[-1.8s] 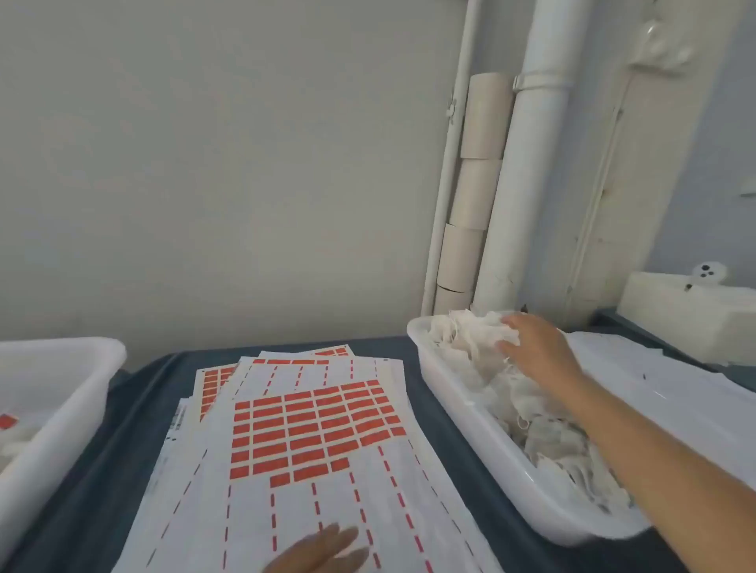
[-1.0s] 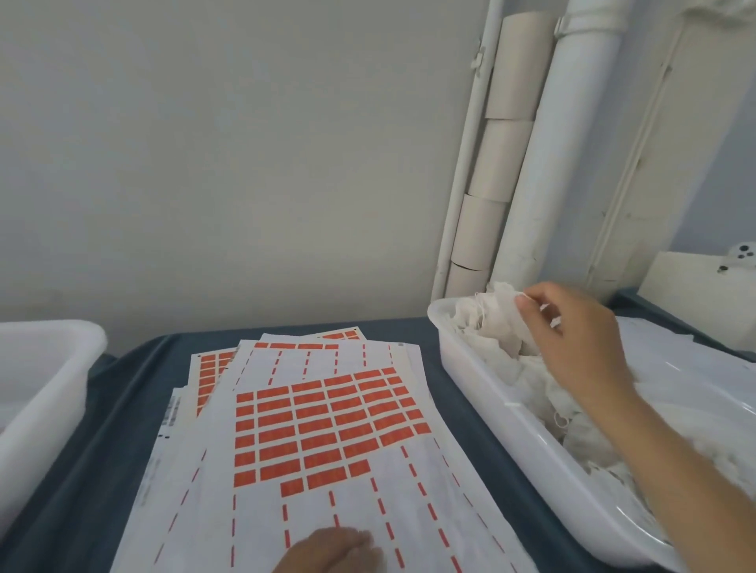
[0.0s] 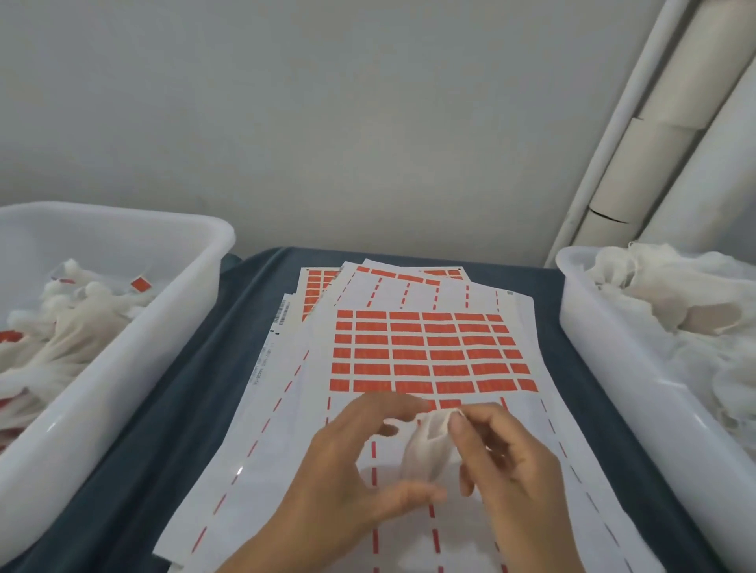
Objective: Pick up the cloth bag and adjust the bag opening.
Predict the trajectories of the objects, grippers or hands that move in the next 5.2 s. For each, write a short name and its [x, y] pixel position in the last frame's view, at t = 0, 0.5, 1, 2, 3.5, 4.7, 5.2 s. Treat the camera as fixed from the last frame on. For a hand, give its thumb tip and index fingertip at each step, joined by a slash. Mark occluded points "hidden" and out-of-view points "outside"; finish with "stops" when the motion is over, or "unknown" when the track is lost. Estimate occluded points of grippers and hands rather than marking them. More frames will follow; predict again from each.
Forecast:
white cloth drawstring bag: [430, 447] [400, 455] [393, 463] [371, 431] [411, 462] [425, 462] [431, 482]
left hand: [456, 483]/[451, 409] [399, 417]/[403, 405] [425, 432]/[433, 426] [380, 400]/[372, 455] [415, 443]/[423, 461] [424, 445]/[418, 452] [369, 389]/[388, 418]
right hand: [447, 426]/[439, 425] [448, 427]/[439, 433] [475, 414]/[451, 416] [444, 426]/[435, 420] [417, 455]/[408, 427] [429, 434]/[411, 419] [425, 436]/[407, 409]

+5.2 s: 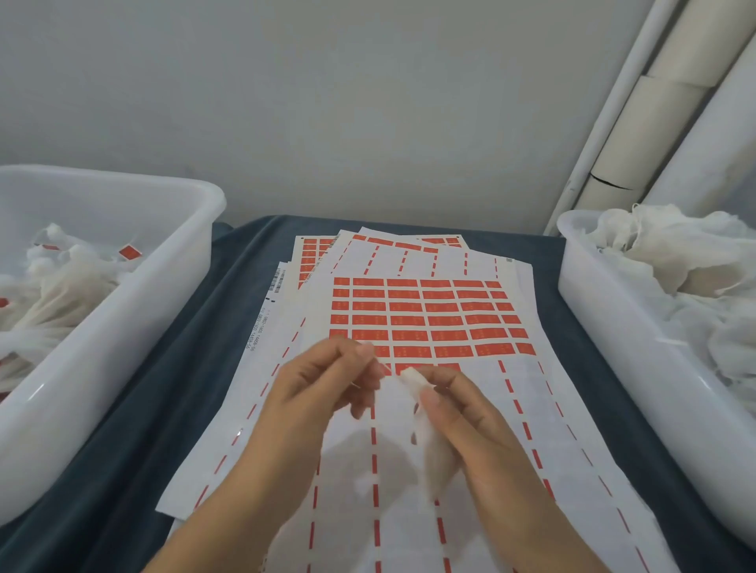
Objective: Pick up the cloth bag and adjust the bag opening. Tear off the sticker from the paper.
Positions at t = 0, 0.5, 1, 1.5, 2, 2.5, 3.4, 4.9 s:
white cloth drawstring bag: [432, 437] [401, 443] [355, 441] hidden hidden hidden hidden [420, 436]
sheet of red stickers: [425, 384] [425, 384] [425, 384] [371, 437] [370, 446] [365, 445] [363, 447] [363, 457]
red two-square sticker: [516, 348] [516, 348] [516, 348] [516, 348] [459, 388] [465, 392] [463, 389] [511, 321]
left hand: [369, 347]/[389, 377] [348, 320]/[366, 343] [400, 366]/[404, 330] [476, 363]/[475, 331] [475, 393]/[469, 357] [477, 409]/[472, 391] [469, 406]/[467, 385] [447, 342]/[461, 363]
right hand: [426, 393]/[407, 368] [414, 399]/[386, 381] [517, 349]/[557, 332] [466, 375]/[463, 371] [476, 390]/[458, 380] [477, 404]/[462, 383] [479, 406]/[464, 385] [483, 393]/[493, 337]

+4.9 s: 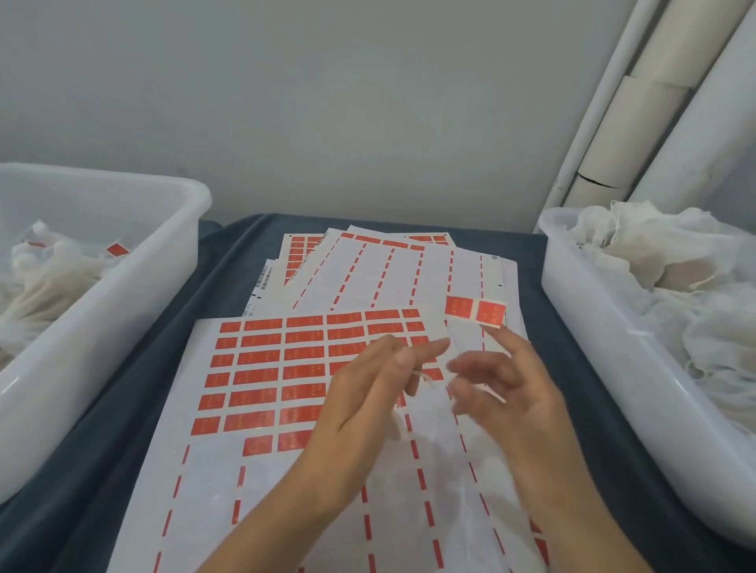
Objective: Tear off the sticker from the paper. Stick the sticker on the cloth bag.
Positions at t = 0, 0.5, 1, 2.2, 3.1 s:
white cloth drawstring bag: [393, 425] [386, 403] [379, 382] [383, 416] [387, 446]
red two-square sticker: [475, 311] [491, 302] [493, 336] [444, 397] [450, 380]
left hand: [421, 334]/[436, 354] [439, 354]/[476, 345] [425, 362]/[424, 376] [441, 383]/[441, 399] [448, 379]/[447, 406]
right hand: [450, 381]/[465, 328] [440, 386]/[477, 321] [477, 354]/[491, 336] [444, 403]/[440, 390] [468, 377]/[458, 373]

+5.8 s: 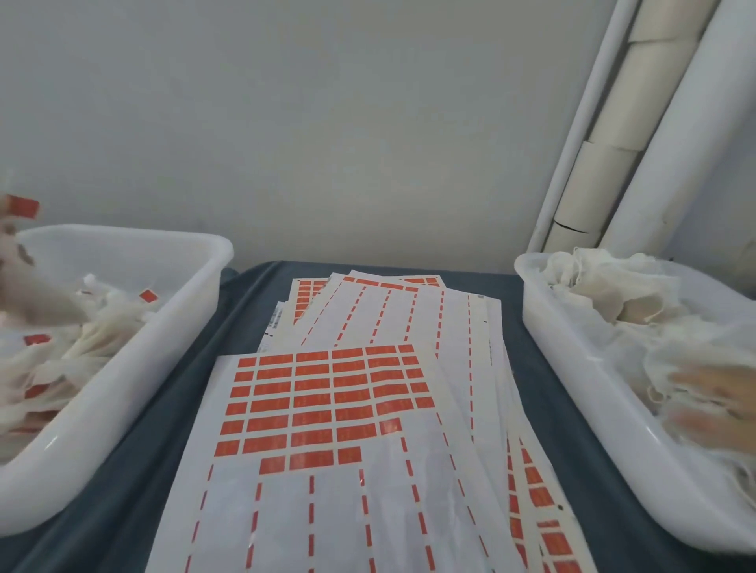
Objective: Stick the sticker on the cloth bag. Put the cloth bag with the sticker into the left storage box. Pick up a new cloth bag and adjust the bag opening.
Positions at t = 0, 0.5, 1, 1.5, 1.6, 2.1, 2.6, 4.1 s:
white cloth drawstring bag: hidden hidden hidden [477, 439] [417, 434] [387, 439] [414, 443] [425, 472]

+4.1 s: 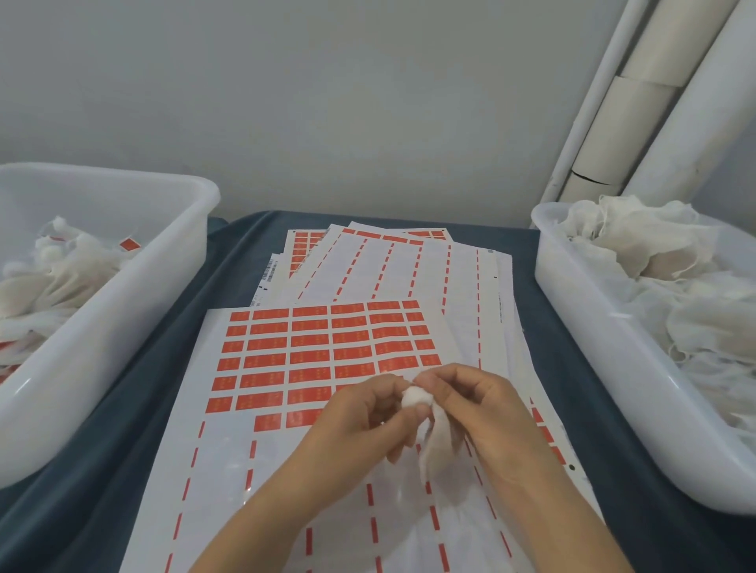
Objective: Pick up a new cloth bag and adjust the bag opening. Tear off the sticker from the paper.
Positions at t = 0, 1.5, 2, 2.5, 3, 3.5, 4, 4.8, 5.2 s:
white cloth drawstring bag: [433, 432] [453, 447] [443, 426] [450, 429] [445, 433] [426, 436] [272, 422] [273, 427] [272, 415]
red two-square sticker: [381, 387] [381, 387] [381, 387] [381, 387] [381, 387] [381, 387] [381, 387] [379, 370] [379, 380]
left hand: [429, 405]/[432, 408] [407, 375]/[395, 357] [445, 393]/[409, 339] [431, 381]/[437, 364] [422, 390]/[419, 388] [342, 337]/[348, 342] [399, 366]/[382, 329] [394, 379]/[392, 351] [407, 386]/[405, 380]
right hand: [416, 375]/[409, 368] [420, 387]/[417, 411] [421, 365]/[399, 386] [422, 367]/[427, 403] [420, 372]/[417, 403] [401, 383]/[396, 351] [438, 373]/[460, 338] [410, 381]/[417, 358] [411, 384]/[420, 360]

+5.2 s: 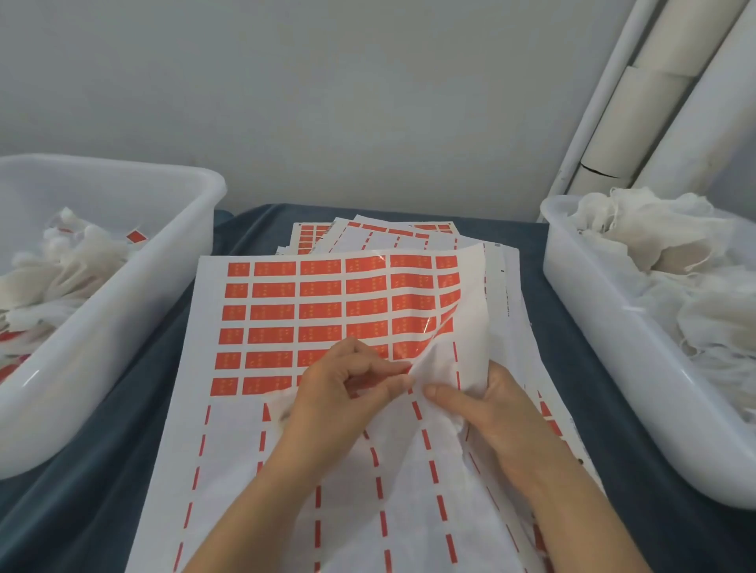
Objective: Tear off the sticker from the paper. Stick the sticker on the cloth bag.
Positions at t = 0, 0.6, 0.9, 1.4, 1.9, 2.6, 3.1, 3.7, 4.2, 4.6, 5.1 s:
white cloth drawstring bag: [280, 406] [270, 414] [265, 419] [275, 418] [269, 417] [315, 391] [321, 396] [328, 402] [368, 393] stops
red two-square sticker: [387, 372] [390, 367] [385, 368] [387, 363] [357, 364] [429, 366] [436, 301] [447, 299] [481, 292] [429, 375] [426, 377]
left hand: [415, 379]/[413, 373] [404, 362]/[397, 366] [382, 342]/[373, 346] [407, 365]/[397, 363] [385, 351]/[379, 355] [434, 389]/[424, 376] [460, 405]/[456, 374] [468, 415]/[459, 381] [421, 375]/[424, 377] [412, 379]/[421, 382] [414, 376]/[422, 379]
right hand: [419, 376]/[427, 352] [419, 378]/[426, 353] [422, 374]/[433, 347] [420, 374]/[435, 345] [422, 373]/[436, 341] [433, 368]/[419, 375] [431, 376]/[438, 311] [432, 376]/[450, 305] [448, 355]/[477, 302] [428, 373]/[416, 356] [428, 374]/[421, 362]

